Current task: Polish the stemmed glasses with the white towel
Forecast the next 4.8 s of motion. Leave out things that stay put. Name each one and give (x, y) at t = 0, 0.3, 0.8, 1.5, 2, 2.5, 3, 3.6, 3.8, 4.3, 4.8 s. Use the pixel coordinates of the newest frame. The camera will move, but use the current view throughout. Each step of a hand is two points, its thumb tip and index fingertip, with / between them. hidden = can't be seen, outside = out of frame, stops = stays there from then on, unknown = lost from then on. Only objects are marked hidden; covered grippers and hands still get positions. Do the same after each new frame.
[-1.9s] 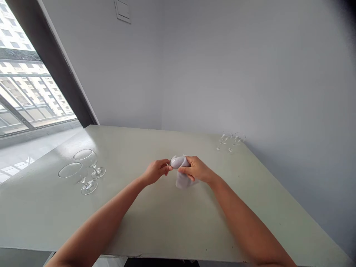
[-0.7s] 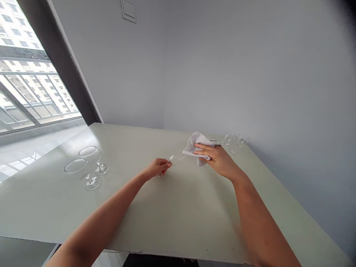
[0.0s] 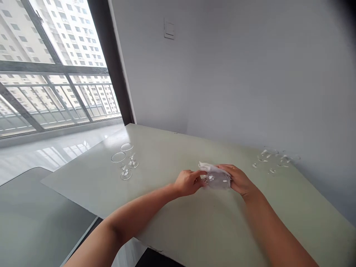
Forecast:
white towel: (216, 176) (206, 163) (202, 176) (208, 156) (196, 169) (186, 186) (178, 206) (178, 206) (178, 206) (174, 201) (190, 181)
clear stemmed glass: (211, 179) (200, 165) (203, 167) (197, 170) (187, 163) (187, 153) (206, 161) (250, 156) (249, 155) stops
left hand: (205, 183)/(206, 175) (199, 171)/(197, 159) (201, 174)/(201, 164) (201, 171)/(197, 161) (191, 160)/(185, 154) (189, 155)/(183, 145) (206, 174)/(197, 153) (196, 168)/(196, 165) (193, 166)/(195, 165) (184, 159)/(185, 157) (127, 177)/(114, 174)
right hand: (218, 165)/(212, 169) (211, 163)/(204, 158) (205, 171)/(200, 172) (207, 170)/(201, 167) (194, 177)/(192, 171) (192, 177)/(186, 179) (200, 167)/(199, 165) (243, 156)/(244, 156) (244, 158)/(246, 157) (168, 218)/(171, 202) (196, 180)/(195, 177)

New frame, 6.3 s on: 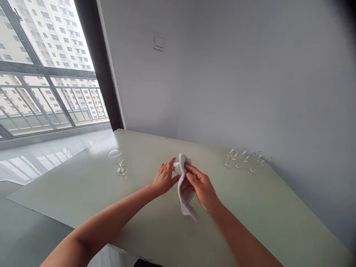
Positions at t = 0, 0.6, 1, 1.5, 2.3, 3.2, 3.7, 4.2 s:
white towel: (185, 185) (184, 182) (195, 196) (194, 190) (188, 190) (192, 178) (178, 172) (177, 184)
clear stemmed glass: (177, 166) (182, 173) (180, 189) (184, 184) (185, 179) (187, 179) (177, 163) (170, 166)
left hand: (179, 174)/(174, 159) (181, 177)/(181, 165) (181, 186)/(181, 197) (182, 182)/(183, 191) (186, 187)/(181, 183) (180, 183)/(180, 183) (175, 178)/(177, 165) (173, 166)/(174, 163)
right hand: (191, 171)/(188, 162) (184, 174)/(183, 175) (191, 195)/(191, 198) (192, 191)/(190, 191) (190, 185)/(187, 185) (190, 165)/(186, 171) (178, 168)/(176, 168) (177, 174)/(175, 178)

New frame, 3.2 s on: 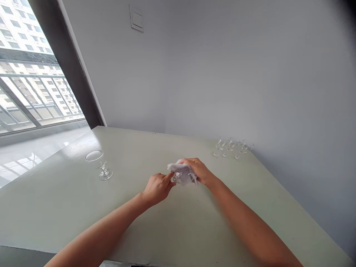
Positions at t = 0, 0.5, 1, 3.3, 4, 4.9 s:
white towel: (184, 173) (169, 168) (169, 182) (171, 198) (171, 198) (178, 181)
clear stemmed glass: (179, 177) (168, 160) (160, 166) hidden (247, 157) (247, 157)
clear stemmed glass: (99, 164) (99, 164) (99, 164) (99, 164) (99, 164) (130, 158)
left hand: (172, 181)/(172, 179) (167, 176)/(168, 162) (164, 164)/(164, 160) (174, 179)/(173, 170) (120, 157)/(110, 152) (135, 162)/(133, 158)
right hand: (182, 161)/(178, 167) (169, 166)/(167, 165) (168, 172)/(166, 176) unknown

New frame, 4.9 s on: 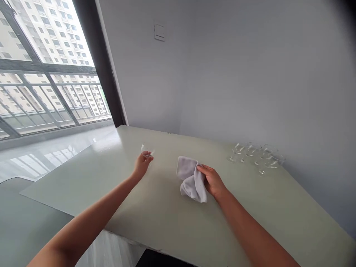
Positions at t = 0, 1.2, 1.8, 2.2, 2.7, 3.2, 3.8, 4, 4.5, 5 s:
white towel: (191, 179) (195, 176) (188, 177) (190, 180) (201, 187) (206, 193) (204, 196) (205, 207) (199, 199) (213, 185)
clear stemmed glass: (147, 154) (183, 163) (185, 169) (188, 171) (199, 177) (201, 180) (199, 184) (196, 191) (194, 186) (188, 186)
left hand: (152, 157)/(150, 154) (182, 167)/(177, 158) (184, 171)/(182, 162) (189, 179)/(186, 169) (199, 185)/(196, 173) (196, 190)/(194, 180) (191, 188)/(196, 181) (191, 192)/(193, 192) (188, 187)/(187, 185) (184, 188)/(177, 195)
right hand: (196, 167)/(196, 170) (203, 162)/(200, 163) (187, 176)/(182, 171) (192, 177)/(188, 179) (206, 178)/(203, 185) (210, 187)/(206, 193) (210, 187)/(205, 193) (210, 202)/(206, 206) (203, 197)/(198, 198) (220, 194)/(209, 188)

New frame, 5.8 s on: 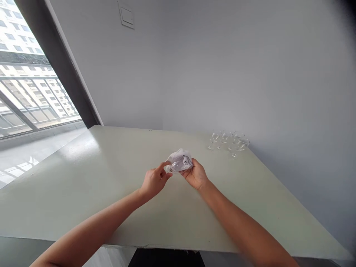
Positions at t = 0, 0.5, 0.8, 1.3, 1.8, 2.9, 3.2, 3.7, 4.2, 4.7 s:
white towel: (180, 161) (183, 158) (180, 161) (176, 176) (184, 162) (179, 174) (167, 189) stops
clear stemmed glass: (175, 166) (174, 159) (186, 156) (175, 159) (160, 157) (159, 149) (156, 151) (204, 150) (226, 146) (225, 147)
left hand: (170, 173)/(171, 166) (169, 165)/(168, 154) (175, 170)/(180, 155) (180, 161)/(176, 154) (166, 153)/(162, 153) (159, 149)/(156, 143) (158, 150)/(149, 141) (177, 175)/(174, 154) (165, 174)/(165, 162) (163, 174)/(166, 165)
right hand: (188, 157)/(187, 157) (189, 161)/(188, 159) (178, 161)/(174, 160) (176, 170)/(173, 173) (179, 173)/(177, 166) (180, 169)/(182, 176) (175, 170)/(174, 166) (196, 155)/(196, 156) (221, 151)/(220, 153) (224, 155)/(225, 154)

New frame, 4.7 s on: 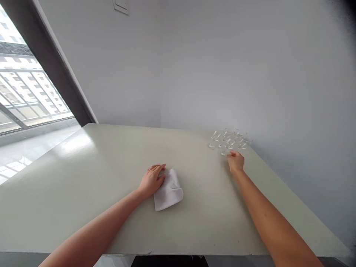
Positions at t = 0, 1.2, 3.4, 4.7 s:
white towel: (168, 191) (175, 174) (42, 159) (170, 198)
left hand: (163, 176)/(167, 165) (166, 162)/(174, 159) (67, 154)/(54, 154) (174, 234)/(180, 202)
right hand: (226, 154)/(227, 153) (178, 186)/(181, 176) (184, 203)/(181, 205) (211, 174)/(209, 172)

